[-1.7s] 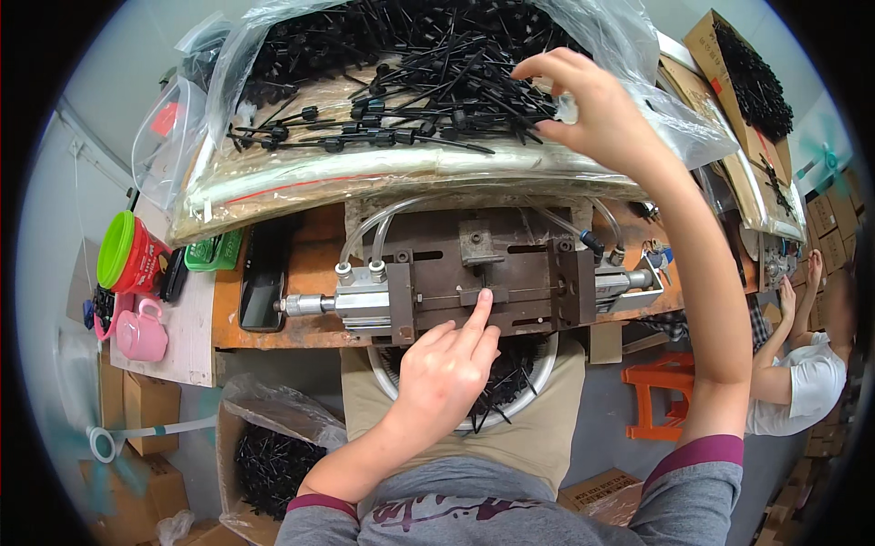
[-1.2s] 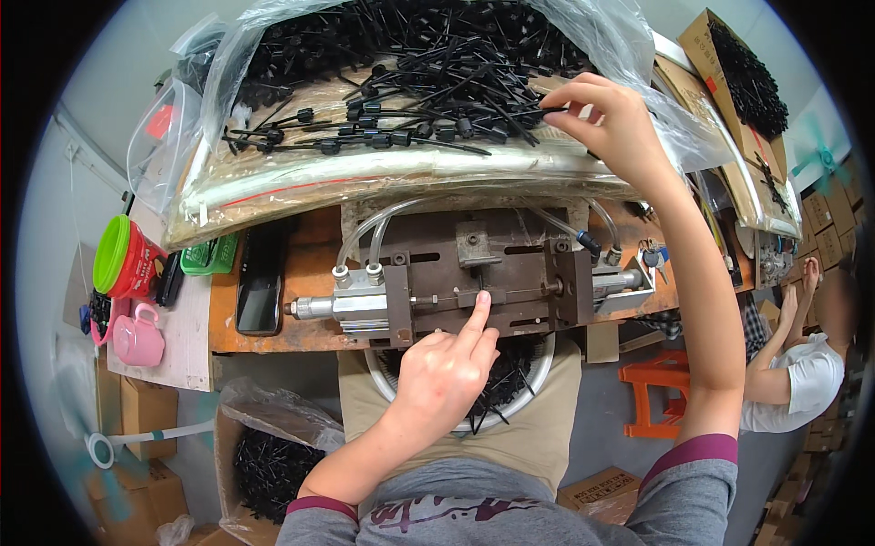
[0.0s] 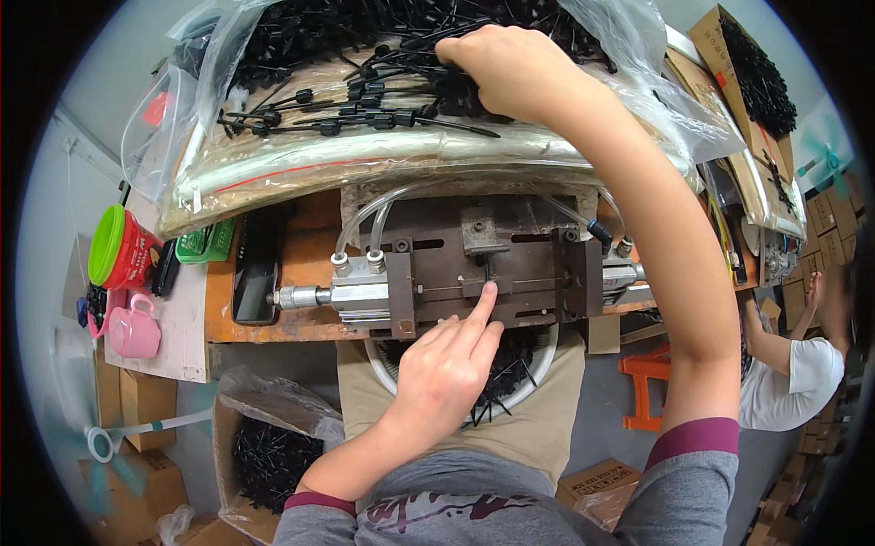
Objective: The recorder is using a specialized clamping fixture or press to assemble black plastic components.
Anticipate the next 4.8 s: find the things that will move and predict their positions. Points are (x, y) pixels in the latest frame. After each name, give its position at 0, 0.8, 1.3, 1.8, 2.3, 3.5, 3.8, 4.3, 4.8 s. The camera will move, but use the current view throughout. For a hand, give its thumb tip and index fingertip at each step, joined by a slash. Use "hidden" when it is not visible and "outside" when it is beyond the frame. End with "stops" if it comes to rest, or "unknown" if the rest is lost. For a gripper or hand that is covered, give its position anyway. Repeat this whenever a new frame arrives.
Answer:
first bunch of black plastic stems: (458, 85) (621, 87) (610, 195) (637, 267) (582, 316) (627, 334) (579, 350) (594, 342) (614, 312)
black plastic stem with cap: (488, 277) (485, 300) hidden hidden hidden hidden hidden hidden hidden
black plastic stem with cap: hidden hidden (507, 285) (489, 280) (488, 303) hidden hidden hidden hidden
black plastic stem with cap: hidden hidden (531, 275) (531, 275) (531, 275) (531, 275) (531, 275) (531, 275) (547, 267)
black plastic stem with cap: hidden hidden hidden hidden hidden hidden hidden (508, 311) (490, 284)
left hand: (489, 351)/(492, 330) (509, 339)/(481, 236) (496, 374)/(502, 330) (494, 349)/(495, 327) (512, 414)/(533, 376) (485, 347)/(486, 331) (502, 361)/(504, 329) (501, 387)/(513, 351) (487, 353)/(492, 331)
right hand: (494, 80)/(454, 57) (642, 85)/(634, 67) (620, 191)/(606, 172) (663, 250)/(642, 241) (587, 310)/(567, 312) (586, 330)/(602, 309) (563, 342)/(568, 328) (561, 331)/(566, 300) (585, 293)/(592, 282)

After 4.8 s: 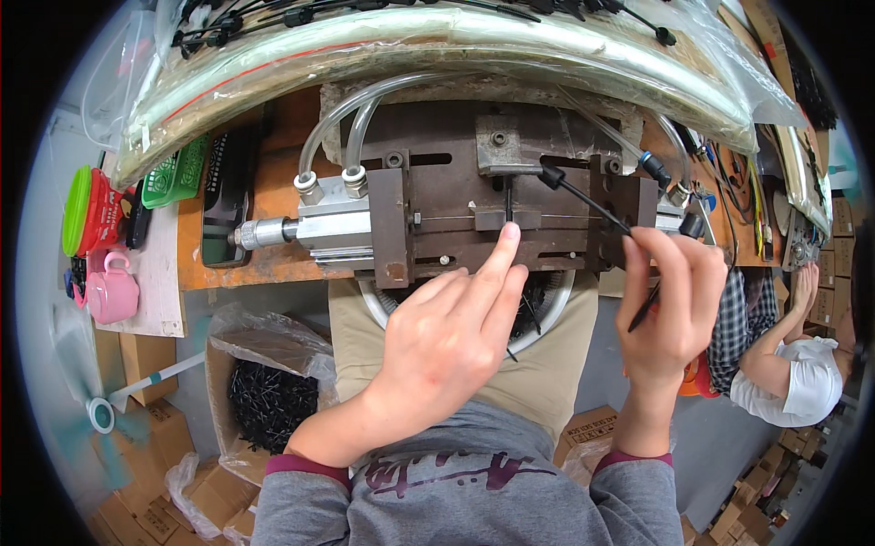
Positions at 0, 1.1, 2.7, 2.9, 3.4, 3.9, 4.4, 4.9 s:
second bunch of black plastic stems: hidden hidden hidden (417, 3) outside (697, 23) (594, 295) (605, 324)
black plastic stem with cap: (588, 202) (508, 245) hidden hidden hidden hidden hidden hidden
black plastic stem with cap: hidden (667, 301) (513, 215) (513, 212) (511, 204) hidden hidden hidden
left hand: (500, 302)/(509, 276) (498, 329)/(510, 288) (514, 313)/(517, 284) (516, 302)/(517, 275) (509, 294)/(509, 273) (542, 366)/(537, 319) (530, 312)/(526, 254) (511, 345)/(513, 273)
right hand: (629, 243)/(643, 231) (602, 341)/(666, 272) outside outside outside outside (563, 279)/(538, 280) (565, 313)/(536, 296)

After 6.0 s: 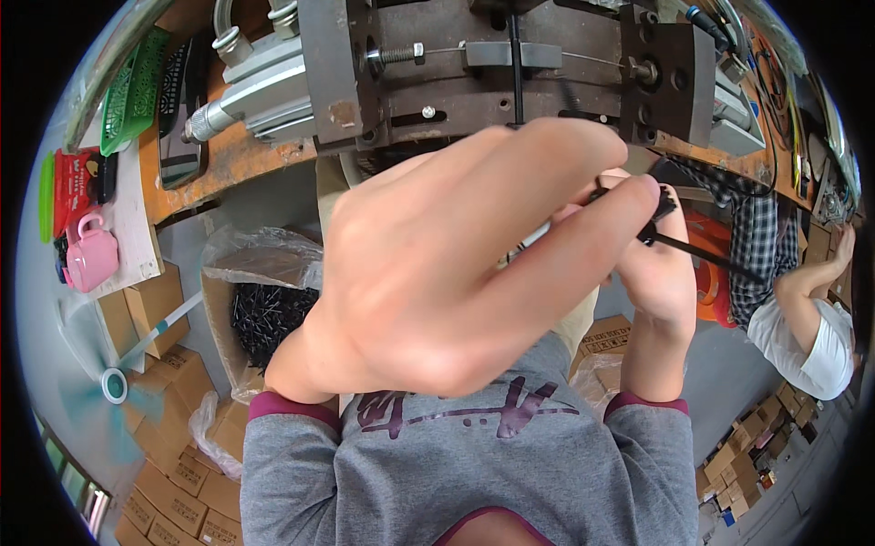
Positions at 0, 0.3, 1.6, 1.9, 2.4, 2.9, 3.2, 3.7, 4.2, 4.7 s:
second bunch of black plastic stems: (654, 218) (604, 242) (648, 306) (691, 237) (667, 233) (671, 210) (681, 229) (616, 287) hidden hidden
black plastic stem with cap: hidden hidden (554, 127) (521, 71) (519, 83) hidden hidden hidden hidden hidden
black plastic stem with cap: hidden hidden hidden hidden hidden (532, 87) (521, 60) (519, 83) hidden hidden
black plastic stem with cap: hidden hidden hidden hidden hidden hidden hidden hidden (520, 58) (520, 78)
black plastic stem with cap: hidden hidden hidden hidden hidden hidden hidden hidden (717, 313) (705, 272)
left hand: (566, 224)/(604, 176) (541, 241)/(543, 177) (575, 247)/(598, 164) (511, 181)/(531, 139) (566, 289)/(607, 251) (516, 204)/(533, 165) (502, 173)/(519, 134) (596, 331)/(620, 256) (514, 177)/(522, 141) (583, 333)/(623, 295)
right hand: (568, 218)/(549, 193) (542, 246)/(534, 216) (583, 228)/(627, 186) (673, 218)/(638, 198) (606, 197)/(589, 221) (629, 171)/(602, 188) (627, 203)/(599, 187) (591, 206)/(610, 140) (656, 247)/(569, 210) (675, 198)/(547, 136)

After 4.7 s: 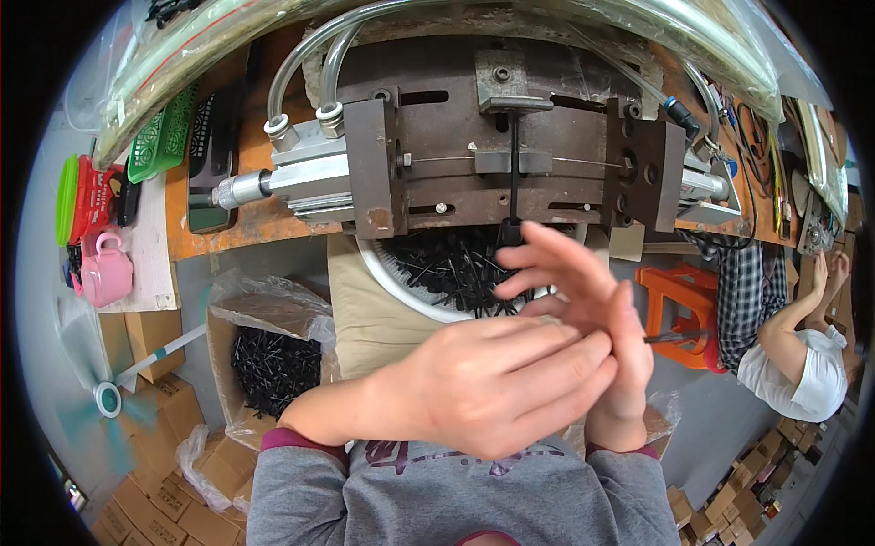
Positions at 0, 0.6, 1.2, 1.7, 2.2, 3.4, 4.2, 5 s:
third bunch of black plastic stems: hidden hidden hidden hidden hidden outside hidden (699, 64)
black plastic stem with cap: (659, 337) (515, 166) (518, 173) hidden hidden hidden hidden hidden
black plastic stem with cap: hidden hidden hidden hidden hidden hidden outside (514, 161)
left hand: (561, 390)/(593, 358) (513, 280)/(525, 243) (511, 287)/(516, 264) (461, 340)/(465, 323) (452, 354)/(454, 344) outside unknown
right hand: (635, 280)/(535, 227) (642, 305)/(602, 223) (530, 322)/(505, 301) (485, 265)/(465, 249) (497, 275)/(473, 232) outside outside (697, 8)/(675, 26)

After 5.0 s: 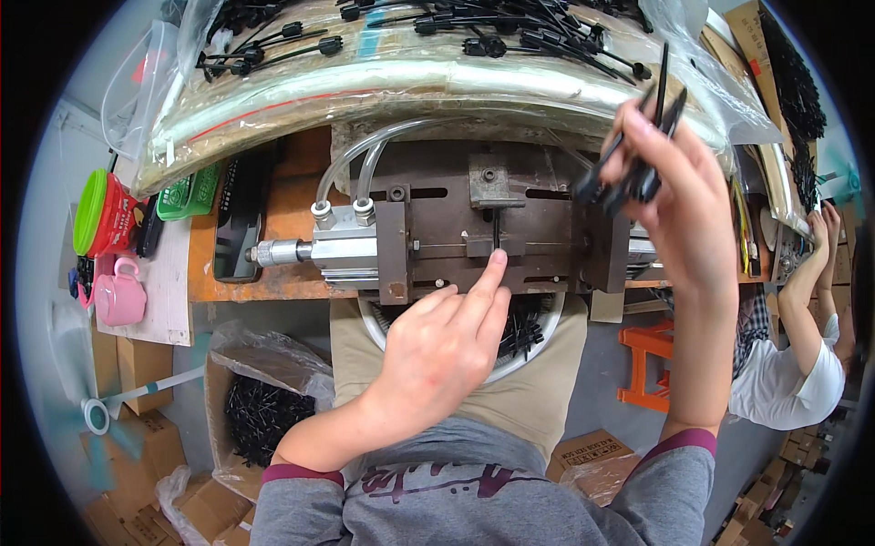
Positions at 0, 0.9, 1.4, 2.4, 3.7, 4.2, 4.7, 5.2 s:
third bunch of black plastic stems: (633, 157) (596, 320) (577, 331) (613, 344) hidden hidden hidden hidden
black plastic stem with cap: hidden hidden hidden hidden (581, 342) (488, 241) (498, 236) (499, 237)
left hand: (491, 323)/(496, 298) (492, 330)/(496, 305) (529, 387)/(551, 359) (486, 320)/(496, 291) (507, 340)/(517, 304) (488, 332)/(488, 308) (492, 318)/(495, 297) (493, 318)/(495, 300)
right hand: (632, 110)/(617, 127) (623, 259)/(594, 301) (594, 273)/(564, 308) (626, 322)/(581, 351) (569, 324)/(563, 324) (534, 26)/(547, 4) (472, 6)/outside outside

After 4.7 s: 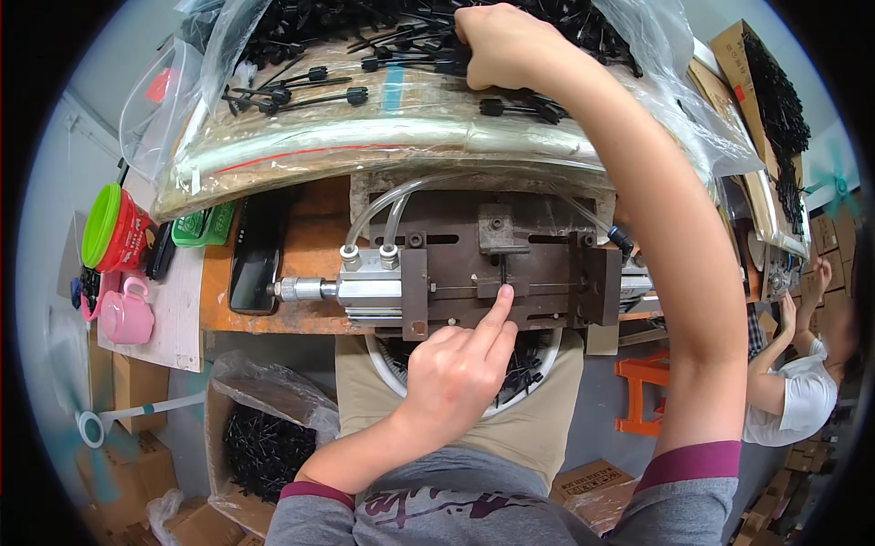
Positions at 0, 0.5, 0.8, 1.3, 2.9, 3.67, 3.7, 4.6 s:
fourth bunch of black plastic stems: hidden (554, 42) (595, 19) (580, 299) (554, 376) (606, 355) (603, 354) (620, 341)
black plastic stem with cap: (503, 278) (504, 279) (510, 326) hidden hidden hidden hidden hidden
black plastic stem with cap: hidden hidden hidden hidden (525, 333) (502, 283) (502, 283) hidden
left hand: (498, 353)/(501, 333) (499, 353)/(501, 336) (518, 412)/(516, 380) (459, 339)/(447, 265) (543, 404)/(541, 361) (490, 359)/(501, 332) (489, 361)/(500, 334) (487, 365)/(500, 347)
right hand: (482, 60)/(477, 45) (533, 15)/(536, 12) outside (563, 316)/(541, 296) (537, 387)/(547, 355) (603, 358)/(632, 323) (603, 358)/(629, 322) (637, 338)/(646, 316)

